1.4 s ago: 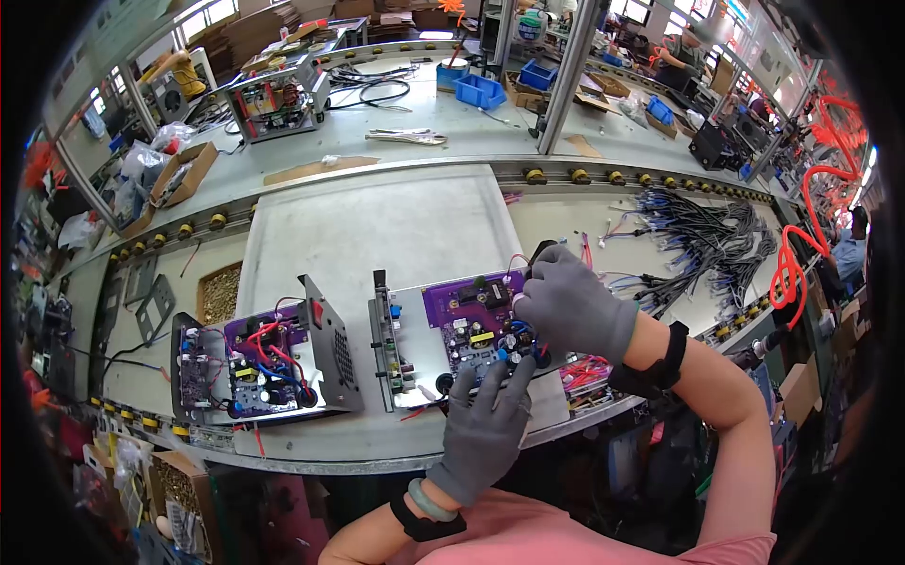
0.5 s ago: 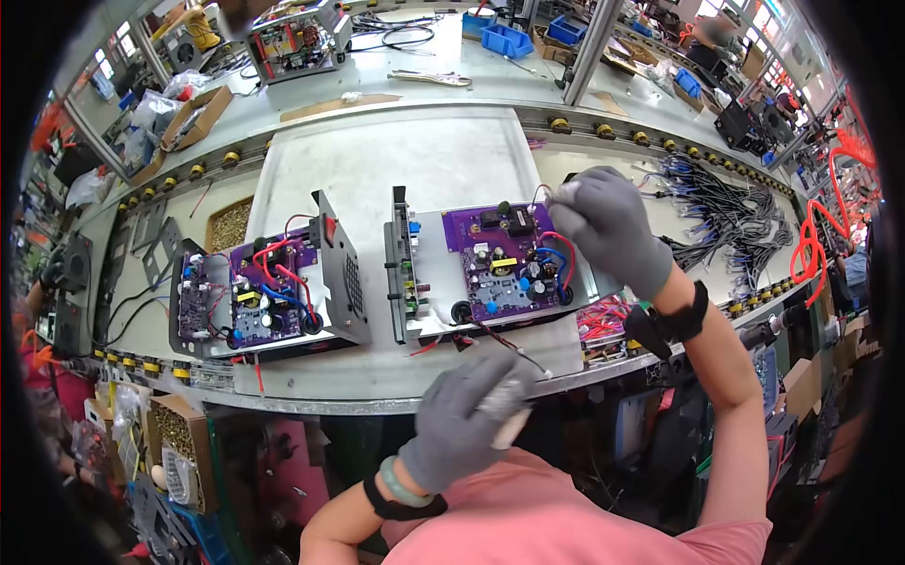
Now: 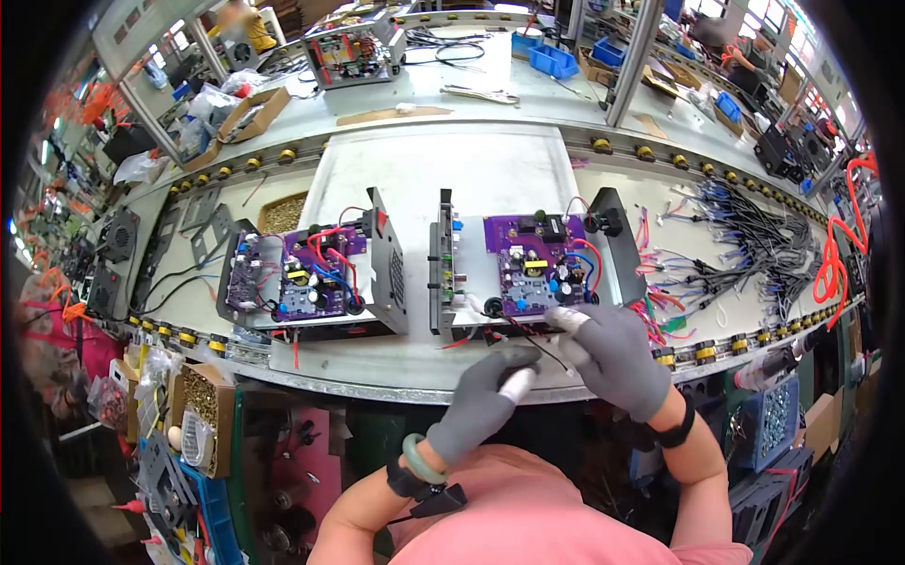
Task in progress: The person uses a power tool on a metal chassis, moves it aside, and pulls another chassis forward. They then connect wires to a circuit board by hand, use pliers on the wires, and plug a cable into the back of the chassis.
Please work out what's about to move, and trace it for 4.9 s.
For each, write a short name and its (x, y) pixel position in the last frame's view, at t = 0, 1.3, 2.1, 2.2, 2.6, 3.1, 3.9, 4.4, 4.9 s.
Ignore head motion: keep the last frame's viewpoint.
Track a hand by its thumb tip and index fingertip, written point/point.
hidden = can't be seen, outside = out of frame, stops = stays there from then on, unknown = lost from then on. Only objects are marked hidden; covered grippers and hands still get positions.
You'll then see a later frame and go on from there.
metal chassis with purple circuit board: (534, 264) (534, 264) (540, 258) (538, 259) (532, 259) (533, 260) (553, 267) (543, 260) (543, 260)
dark cable with white connector: (537, 346) (486, 280) (477, 257) (477, 253) (475, 255) hidden hidden (488, 235) (497, 230)
left hand: (532, 380)/(537, 353) (466, 241)/(456, 236) (469, 215)/(470, 227) (464, 217)/(465, 229) (465, 217)/(468, 229) (441, 228)/(435, 206) (433, 224)/(445, 196) (483, 242)/(489, 220) (479, 241)/(482, 225)
right hand: (564, 348)/(548, 316) (494, 319)/(503, 309) (478, 309)/(492, 303) (479, 307)/(492, 302) (476, 309)/(490, 302) (471, 301)/(478, 289) (482, 241)/(488, 255) (483, 238)/(486, 243) (490, 238)/(499, 246)

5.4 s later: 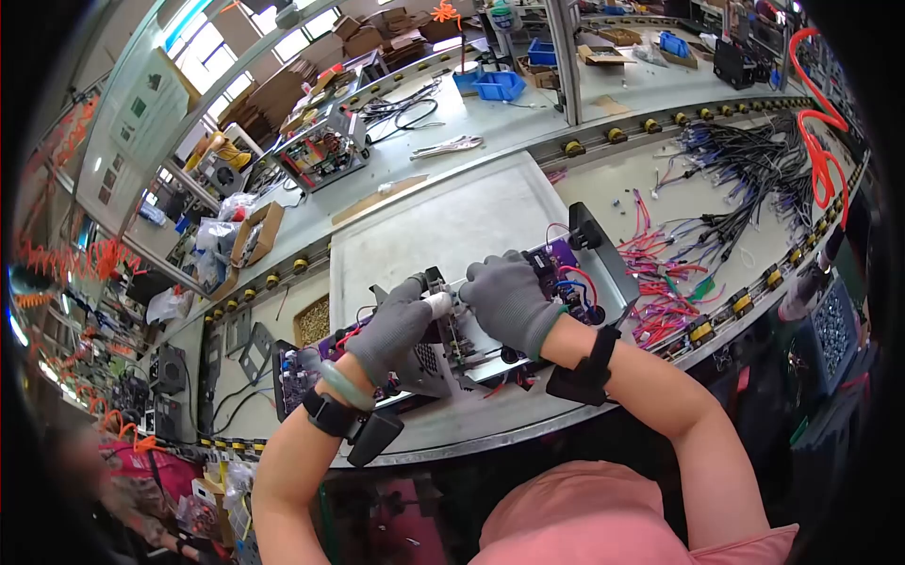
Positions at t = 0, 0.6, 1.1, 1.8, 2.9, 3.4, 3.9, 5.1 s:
metal chassis with purple circuit board: (530, 299) (525, 296) (527, 298) (503, 341) (520, 304) (527, 291) (519, 301) (527, 306)
dark cable with white connector: (460, 294) (460, 301) hidden hidden (488, 323) stops
left hand: (451, 295)/(450, 293) (445, 297)/(448, 293) (443, 298)/(444, 297) (452, 307)/(442, 300) (457, 339)/(433, 311) (461, 343)/(446, 305) (456, 313)/(430, 305) (455, 300)/(420, 275)
right hand: (478, 301)/(477, 300) (477, 307)/(480, 302) (468, 312)/(473, 309) (462, 314)/(473, 318) (468, 305)/(469, 307) (465, 309)/(471, 303) (687, 222)/(686, 224) (635, 156)/(620, 126)

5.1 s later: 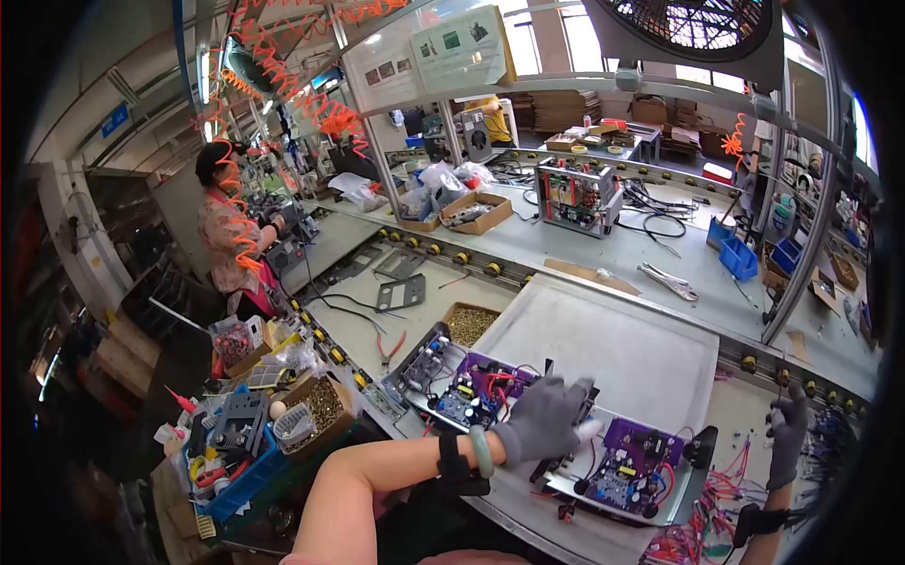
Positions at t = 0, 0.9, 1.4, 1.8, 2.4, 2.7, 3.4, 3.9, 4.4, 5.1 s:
short thin wire with white plugs: hidden (608, 409) (639, 427) (653, 412) (659, 427) (618, 436) (608, 416) (608, 413) (605, 412) (629, 416)
left hand: (594, 424)/(589, 386) (616, 427)/(623, 420) (622, 449)/(624, 441) (624, 458)/(620, 429) (665, 420)/(680, 412) (610, 434)/(605, 424) (577, 442)/(566, 410) (577, 439)/(574, 407) (576, 441)/(574, 415) (575, 437)/(567, 423)
right hand: (777, 418)/(788, 385) (678, 458)/(685, 436) (669, 464)/(673, 457) (666, 468)/(669, 461) (668, 468)/(672, 459) (604, 442)/(606, 436) (612, 423)/(610, 420) (611, 423)/(611, 420) (606, 426)/(607, 422) (571, 535)/(574, 519)

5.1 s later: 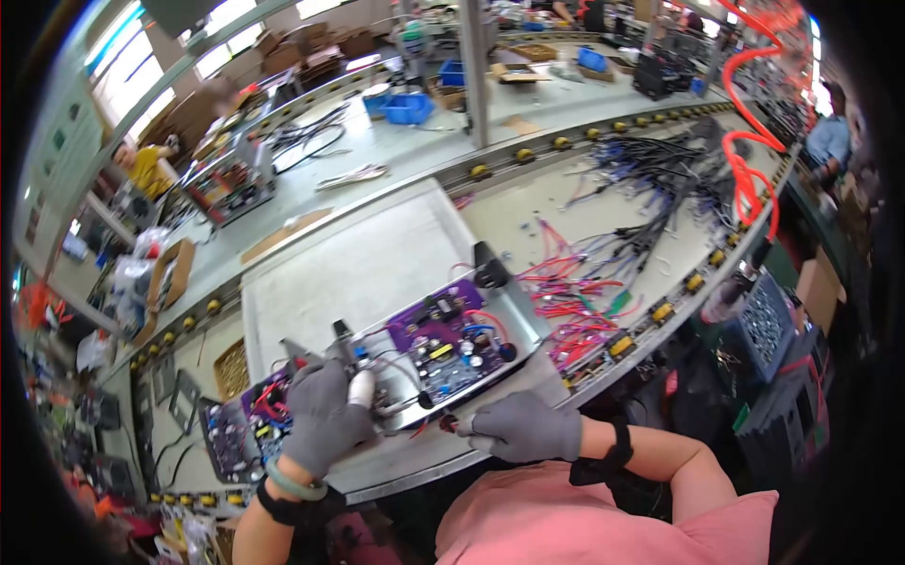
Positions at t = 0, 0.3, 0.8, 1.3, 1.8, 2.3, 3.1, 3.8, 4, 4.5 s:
red wire with purple terminal sleeves: hidden hidden hidden (555, 294) (515, 350) (434, 408) (446, 430) (463, 386) (399, 374) (384, 309)
red wire with purple terminal sleeves: hidden hidden hidden (559, 297) (526, 328) (480, 383) (448, 406) (543, 272) (482, 256) (459, 276)
left hand: (363, 378)/(346, 373) (345, 339)/(330, 329) (361, 347)/(341, 343) (357, 345)/(333, 344) (517, 381)/(503, 338) (457, 438)/(461, 435) (466, 472)/(465, 460) (443, 426)/(436, 416) (413, 416)/(408, 406) (416, 334)/(417, 325)
right hand: (474, 437)/(458, 426) (480, 388)/(481, 389) (567, 338)/(560, 321) (570, 296)/(575, 297) (527, 303)/(507, 308) (471, 420)/(457, 415) (442, 452)/(431, 450) (516, 302)/(506, 305) (473, 279)/(466, 279) (459, 299)/(459, 290)

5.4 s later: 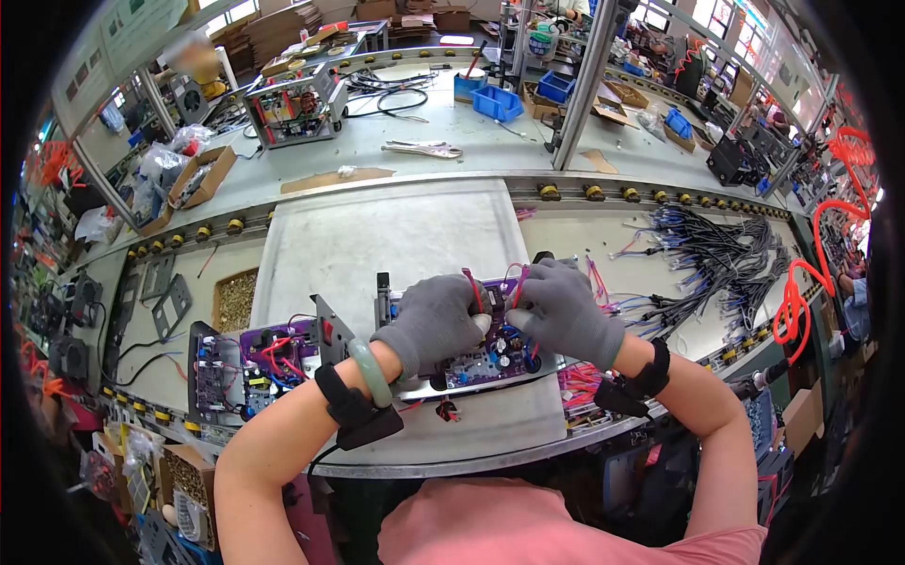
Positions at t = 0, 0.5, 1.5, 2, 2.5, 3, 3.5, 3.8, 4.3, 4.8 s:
red wire with purple terminal sleeves: (475, 290) (477, 295) (472, 278) (493, 287) (495, 294) (505, 298) (523, 286) (525, 276) (520, 271) (518, 267)
red wire with purple terminal sleeves: (518, 290) (532, 307) (525, 288) (526, 289) (525, 289) (534, 299) (536, 289) stops
left hand: (484, 322)/(478, 317) (485, 323)/(476, 321) (489, 309)/(481, 307) (498, 312)/(493, 303) (498, 317)/(493, 309) (492, 325)/(489, 315) (527, 297)/(523, 293) (521, 293)/(517, 295) (511, 312)/(504, 303) (515, 305)/(513, 296)
right hand: (512, 319)/(523, 309) (520, 321)/(524, 312) (520, 307)/(518, 298) (520, 306)/(519, 297) (520, 304)/(524, 297) (537, 301)/(529, 291) (559, 275)/(561, 250) (561, 294)/(553, 281) stops

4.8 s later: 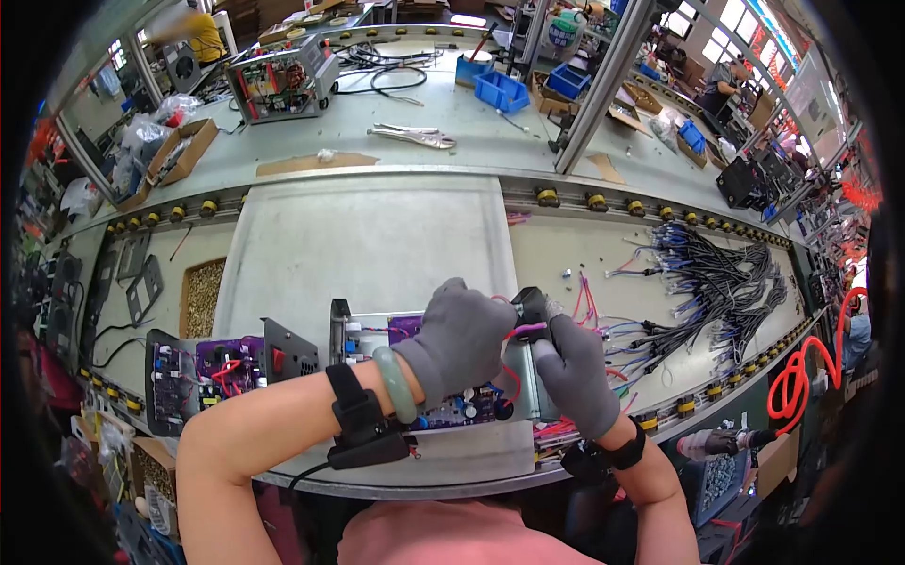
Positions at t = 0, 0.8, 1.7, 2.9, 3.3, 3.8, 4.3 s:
red wire with purple terminal sleeves: (526, 331) (526, 331) (503, 337) (507, 335) (515, 328) (510, 331) hidden
left hand: (492, 344)/(491, 335) (494, 343)/(490, 333) (500, 335)/(487, 334) (497, 336)/(489, 337) (513, 329)/(493, 333) (494, 351)/(510, 315) (509, 348)/(499, 322)
right hand: (544, 342)/(537, 323) (545, 337)/(545, 328) (538, 344)/(547, 307) unknown

